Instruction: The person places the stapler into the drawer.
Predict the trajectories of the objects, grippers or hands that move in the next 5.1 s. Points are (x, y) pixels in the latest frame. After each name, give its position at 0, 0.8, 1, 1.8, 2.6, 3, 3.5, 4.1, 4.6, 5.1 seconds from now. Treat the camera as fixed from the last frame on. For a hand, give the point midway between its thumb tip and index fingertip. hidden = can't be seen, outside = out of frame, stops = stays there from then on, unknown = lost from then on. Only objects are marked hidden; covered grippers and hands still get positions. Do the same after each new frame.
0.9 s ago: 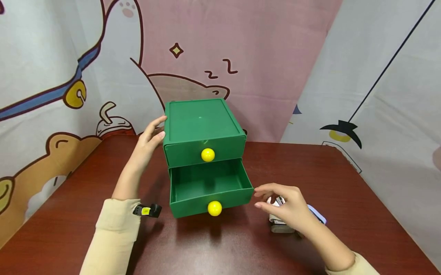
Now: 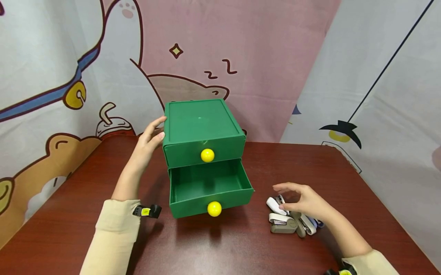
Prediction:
white mini stapler: (278, 205) (277, 207) (277, 207) (276, 197) (267, 179) (251, 171) (233, 170) (230, 175) (232, 184) (232, 184)
right hand: (282, 198) (281, 207) (281, 208) (280, 199) (272, 180) (256, 174) (237, 172) (233, 177) (234, 176) (252, 174)

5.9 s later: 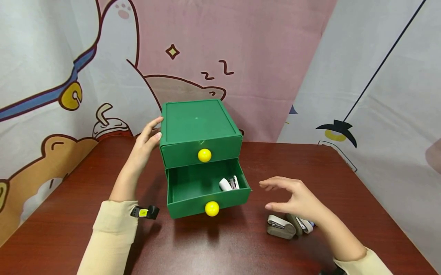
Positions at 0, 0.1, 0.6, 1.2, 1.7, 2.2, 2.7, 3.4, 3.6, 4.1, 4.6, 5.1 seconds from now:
gray and white mini stapler: (281, 227) (281, 227) (281, 227) (281, 227) (279, 226) (278, 225) (278, 220) (279, 203) (279, 197) (270, 187) (252, 181) (231, 178)
right hand: (268, 196) (270, 200) (275, 213) (279, 222) (277, 227) (275, 224) (275, 219) (276, 201) (276, 196) (266, 187) (248, 181) (228, 177)

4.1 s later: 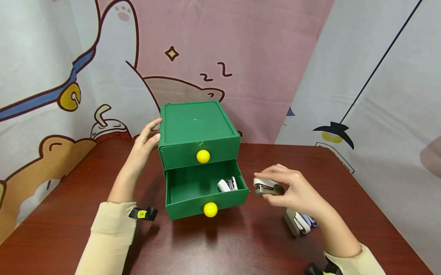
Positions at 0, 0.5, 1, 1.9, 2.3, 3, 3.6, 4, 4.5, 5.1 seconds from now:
gray and white mini stapler: (268, 187) (250, 182) (230, 178) (217, 179) (212, 188) (210, 192) stops
right hand: (264, 187) (246, 182) (227, 178) (213, 181) (214, 183) (223, 181) (254, 183) (268, 187) (283, 197) (294, 210)

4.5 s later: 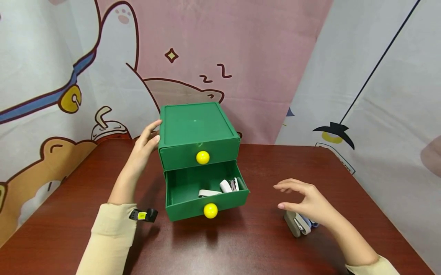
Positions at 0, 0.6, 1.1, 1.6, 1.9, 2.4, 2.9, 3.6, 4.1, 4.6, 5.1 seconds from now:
gray and white mini stapler: (297, 224) (297, 224) (297, 224) (296, 223) (294, 223) (290, 221) (288, 216) (277, 199) (264, 190) (244, 186) (223, 185)
right hand: (282, 197) (294, 211) (296, 218) (297, 221) (294, 222) (289, 220) (286, 214) (276, 197) (264, 188) (244, 184) (221, 184)

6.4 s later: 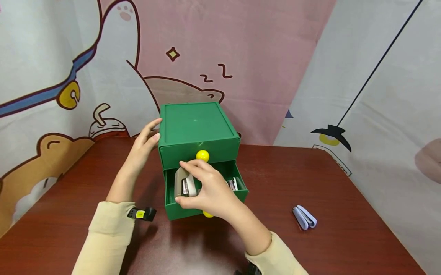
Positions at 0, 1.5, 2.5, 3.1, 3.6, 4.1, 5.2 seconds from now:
green drawer with yellow knob: (206, 195) (206, 195) (206, 195) (205, 192) (203, 181) (201, 175) (200, 173)
gray and white mini stapler: (185, 184) (182, 193) (182, 193) (182, 193) (182, 193) hidden hidden
right hand: (182, 182) (194, 190) (211, 216) (212, 211) (208, 192) (206, 182) (209, 193)

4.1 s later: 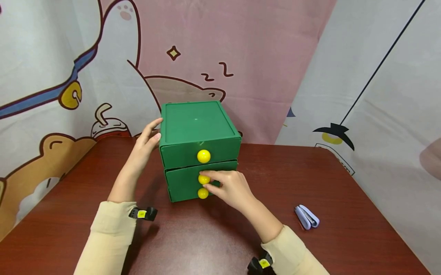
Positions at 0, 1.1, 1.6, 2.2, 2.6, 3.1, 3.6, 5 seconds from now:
green drawer with yellow knob: (201, 192) (201, 192) (202, 191) (202, 194) (203, 200) (205, 207) stops
right hand: (207, 181) (210, 192) (206, 196) (206, 202) (208, 213) (212, 223) (215, 221) (285, 206)

